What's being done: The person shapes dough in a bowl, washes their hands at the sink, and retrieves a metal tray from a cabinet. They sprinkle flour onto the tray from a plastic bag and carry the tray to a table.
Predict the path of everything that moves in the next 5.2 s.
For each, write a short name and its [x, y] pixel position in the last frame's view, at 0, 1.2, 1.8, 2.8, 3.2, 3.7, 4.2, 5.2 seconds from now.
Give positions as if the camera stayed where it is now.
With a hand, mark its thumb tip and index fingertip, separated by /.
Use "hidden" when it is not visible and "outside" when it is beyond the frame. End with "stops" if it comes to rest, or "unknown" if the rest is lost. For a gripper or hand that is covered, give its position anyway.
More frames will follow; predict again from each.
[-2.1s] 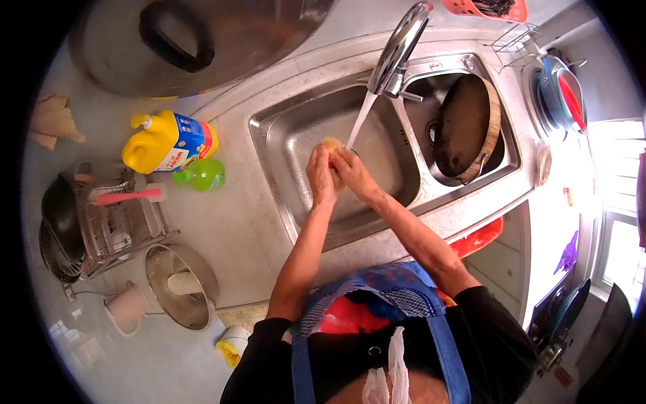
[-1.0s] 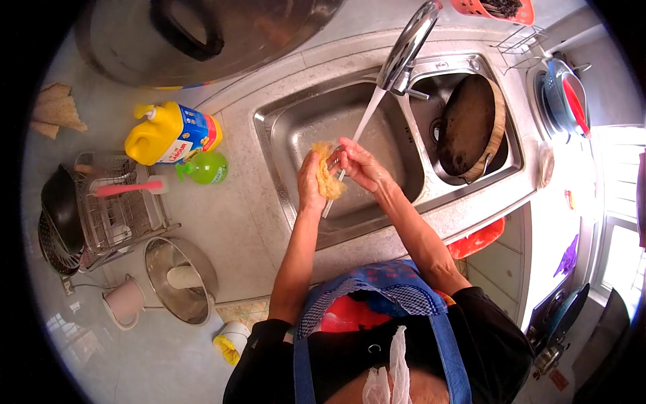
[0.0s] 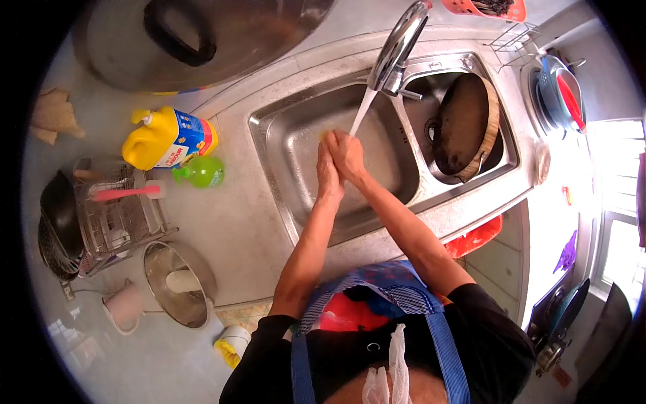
yellow dish sponge: [325, 138] [324, 149] [325, 150] [338, 142] [338, 164] [339, 187] [363, 141] [327, 167]
pair of white chopsticks: [341, 182] [331, 187] [330, 189] [336, 190] [336, 189] [333, 175] [332, 196] [319, 203]
left hand: [325, 142]/[336, 136] [307, 131]/[342, 128] [324, 147]/[326, 140] [334, 192]/[337, 195] [338, 196]/[342, 202] [327, 201]/[330, 202] [328, 223]/[330, 227] [316, 208]/[321, 215]
right hand: [329, 133]/[335, 138] [323, 156]/[324, 145] [336, 151]/[331, 147] [337, 132]/[332, 131] [335, 162]/[338, 162] [343, 165]/[334, 164] [364, 125]/[355, 128] [319, 150]/[315, 155]

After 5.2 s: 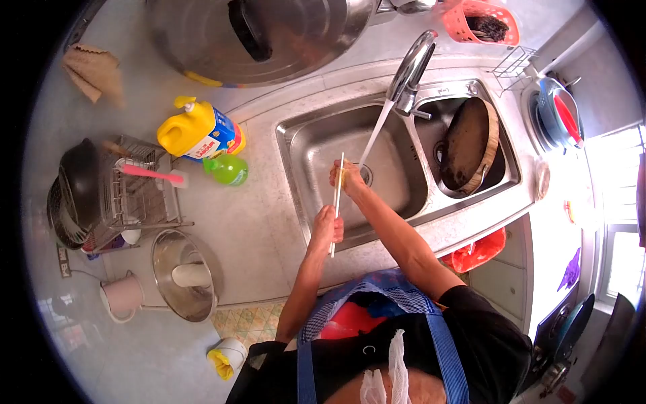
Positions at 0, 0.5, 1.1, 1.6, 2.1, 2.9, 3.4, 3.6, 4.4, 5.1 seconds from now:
yellow dish sponge: [345, 175] [349, 181] [373, 167] [381, 155] [366, 151] [367, 197] stops
pair of white chopsticks: [337, 202] [343, 185] [344, 207] [330, 201] [352, 197] [359, 183] [361, 181] [367, 169] [381, 157] [371, 161]
left hand: [334, 206]/[338, 214] [340, 197]/[341, 201] [337, 215]/[342, 223] [332, 217]/[336, 225] [344, 220]/[345, 226] [355, 205]/[357, 207] [364, 177]/[370, 177] [381, 135]/[387, 137] [378, 135]/[382, 136] [335, 180]/[338, 184]
right hand: [339, 159]/[335, 163] [348, 161]/[343, 169] [369, 144]/[362, 147] [375, 138]/[370, 140] [360, 138]/[357, 140] [372, 135]/[365, 145] [366, 136]/[361, 144] [384, 123]/[379, 129] [377, 123]/[373, 128] [356, 172]/[356, 171]

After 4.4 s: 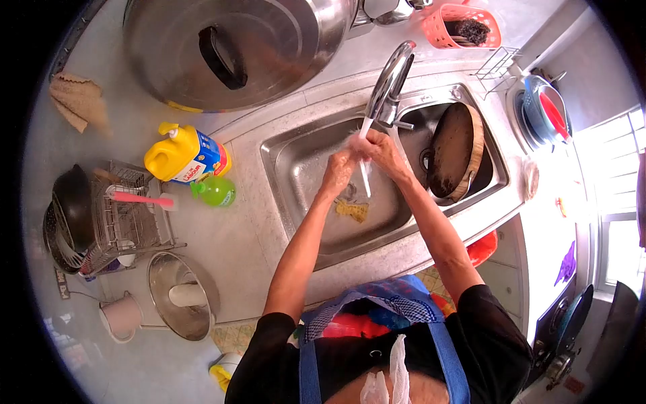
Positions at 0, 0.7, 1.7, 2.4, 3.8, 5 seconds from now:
yellow dish sponge: [352, 210] [352, 210] [335, 202] [349, 204] [377, 200] [377, 200]
pair of white chopsticks: [364, 174] [355, 176] hidden [341, 196] [336, 199] [343, 183]
left hand: [360, 151]/[364, 152] [320, 199]/[323, 202] [330, 215]/[334, 219] [336, 219]/[337, 217] [342, 174]/[352, 175] [353, 154]/[360, 154]
right hand: [358, 140]/[355, 145] [341, 189]/[341, 187] [331, 198]/[330, 195] [345, 199]/[343, 203] [361, 156]/[345, 157] [360, 140]/[353, 145]

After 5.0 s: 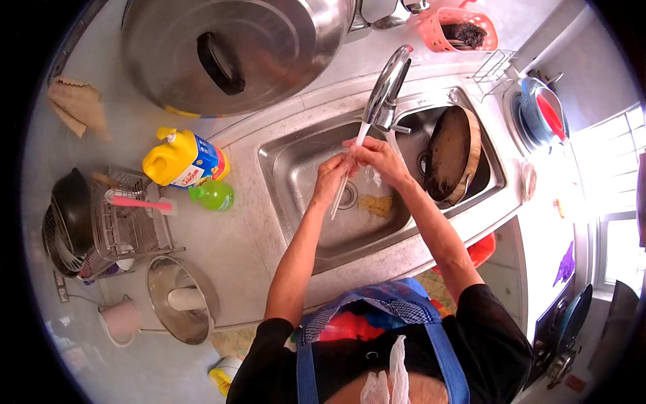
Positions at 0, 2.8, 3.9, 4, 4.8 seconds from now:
left hand: [351, 159]/[358, 158] [318, 219]/[321, 221] [305, 187]/[307, 186] [318, 172]/[322, 168] [339, 145]/[344, 148]

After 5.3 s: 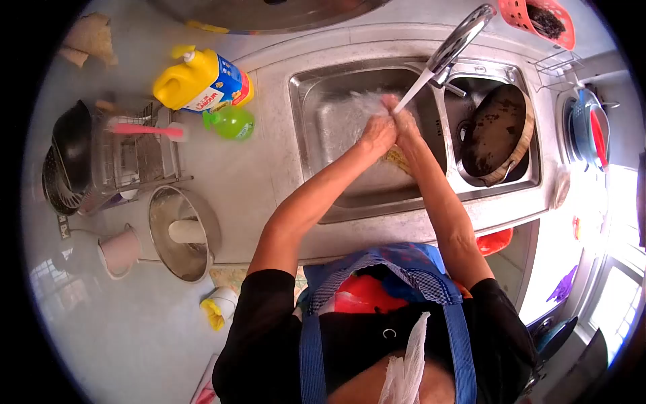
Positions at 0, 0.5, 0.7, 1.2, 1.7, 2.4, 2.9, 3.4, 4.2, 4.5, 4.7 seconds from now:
left hand: [389, 124]/[389, 123] [384, 116]/[388, 112] [383, 114]/[389, 116] [392, 122]/[389, 114] [390, 118]/[384, 109] [406, 128]/[408, 110] [403, 114]/[402, 103] [399, 115]/[404, 110] [399, 112]/[400, 109] [387, 107]/[388, 107] [386, 106]/[390, 105]
right hand: [386, 96]/[381, 99] [402, 104]/[395, 109] [396, 111]/[395, 109] [416, 113]/[415, 125] [394, 122]/[386, 120] [419, 106]/[418, 125] [407, 106]/[396, 111] [414, 118]/[408, 118] [412, 118]/[406, 120] [404, 104]/[406, 105] [391, 102]/[388, 100]

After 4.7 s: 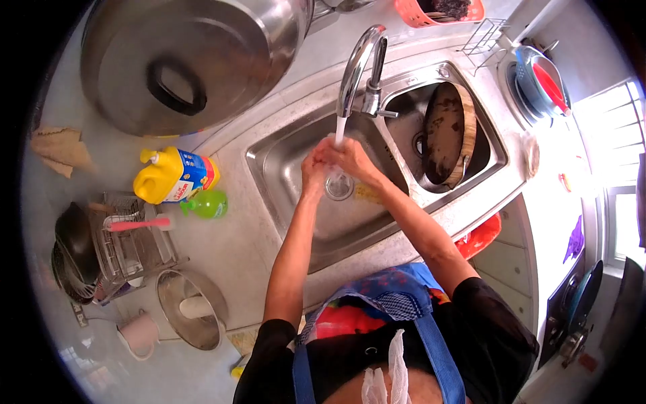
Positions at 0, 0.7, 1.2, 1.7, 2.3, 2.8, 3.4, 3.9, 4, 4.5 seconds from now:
purple cloth: [574, 239] [574, 239] [574, 239] [574, 239] [574, 239] [573, 238] [545, 226] [531, 264] [522, 271] [511, 305]
left hand: [328, 153]/[331, 151] [333, 173]/[325, 180] [362, 194]/[350, 200] [367, 219]/[361, 212] [398, 202]/[393, 184] [473, 239]/[466, 223] [547, 237]/[542, 224] [540, 273]/[541, 263] [515, 286]/[514, 270] [524, 318]/[527, 300]
right hand: [328, 150]/[325, 149] [395, 106]/[394, 113] [388, 157]/[381, 147] [398, 239]/[394, 231] [535, 240]/[534, 229] [575, 239]/[583, 235] [553, 231]/[552, 224] [547, 255]/[542, 250] [541, 278]/[538, 271] [533, 303]/[520, 293]

